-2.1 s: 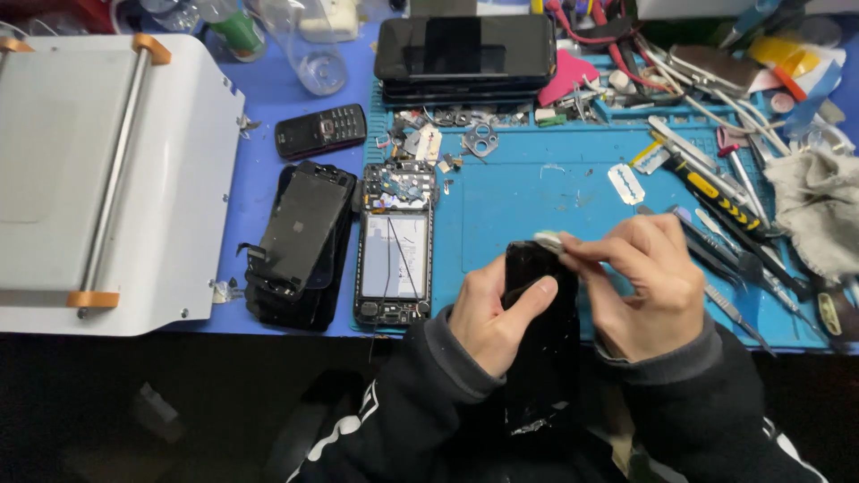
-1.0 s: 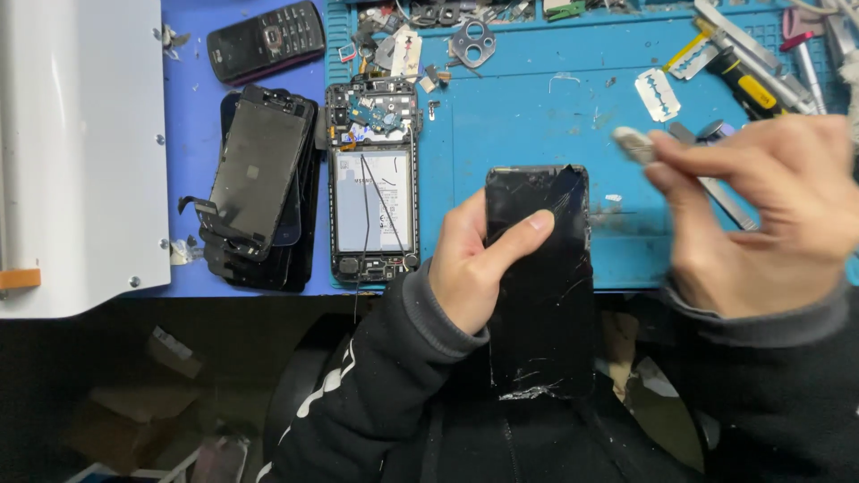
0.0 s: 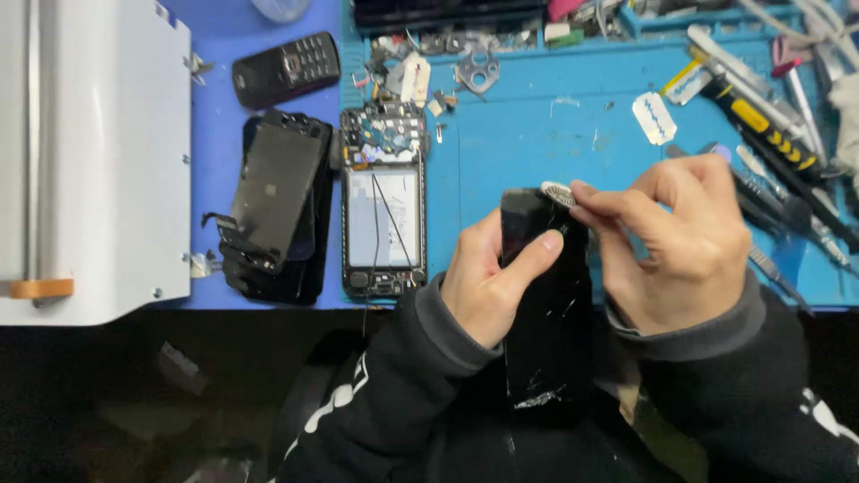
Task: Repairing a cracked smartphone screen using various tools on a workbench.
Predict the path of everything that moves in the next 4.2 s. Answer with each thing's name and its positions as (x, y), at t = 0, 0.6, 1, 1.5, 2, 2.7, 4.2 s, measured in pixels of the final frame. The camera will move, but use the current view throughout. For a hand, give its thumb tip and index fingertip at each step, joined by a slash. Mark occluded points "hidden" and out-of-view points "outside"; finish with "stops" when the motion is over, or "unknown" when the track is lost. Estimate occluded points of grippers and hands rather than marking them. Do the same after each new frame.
left hand: (559, 242)/(570, 219) (557, 247)/(564, 218) (554, 250)/(559, 214) (555, 250)/(561, 208) (551, 240)/(555, 208) (550, 243)/(562, 210) (559, 248)/(569, 226)
right hand: (588, 208)/(586, 190) (577, 210)/(581, 189) (572, 211)/(575, 196) (570, 208)/(581, 201) (571, 223)/(578, 211) (577, 226)/(582, 209) (595, 218)/(577, 190)

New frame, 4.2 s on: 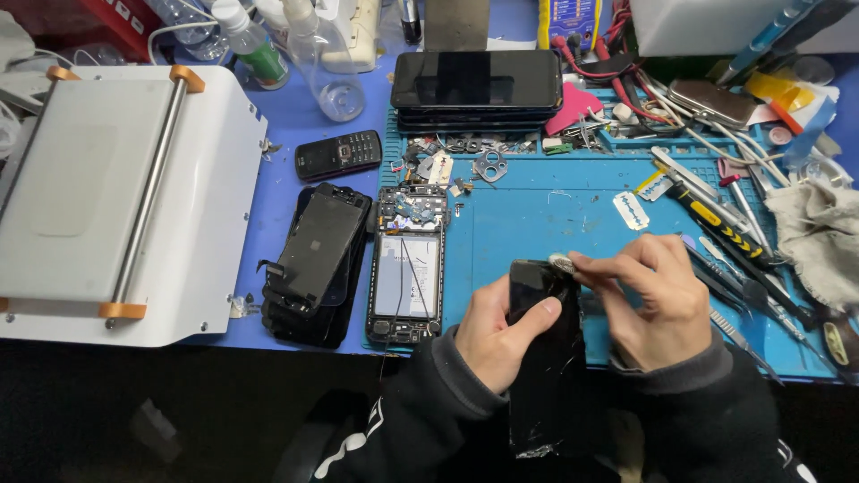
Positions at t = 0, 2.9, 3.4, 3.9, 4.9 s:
cracked black smartphone screen: (548, 360) (562, 345) (560, 346) (565, 360) (552, 343)
short cut-off toothbrush head: (565, 264) (644, 312) (644, 312) (644, 312) (626, 301)

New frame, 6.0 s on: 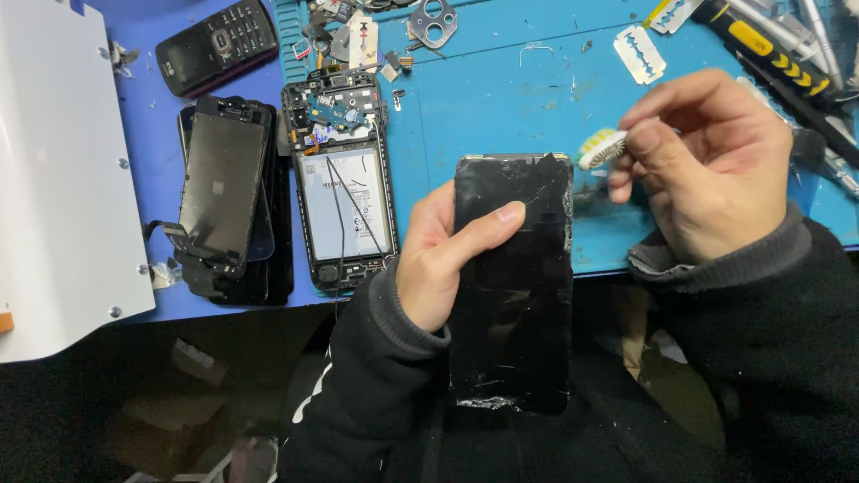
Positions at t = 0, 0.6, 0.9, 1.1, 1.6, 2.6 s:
short cut-off toothbrush head: (608, 148) (580, 216) (588, 192) (596, 182) (578, 236) (631, 154)
left hand: (513, 213)/(536, 185) (520, 220)/(544, 193) (522, 225)/(547, 196) stops
right hand: (643, 118)/(639, 119) (605, 176)/(600, 174) (610, 166)/(605, 170) (608, 168)/(604, 170) (604, 190)/(596, 189) (665, 117)/(655, 134)

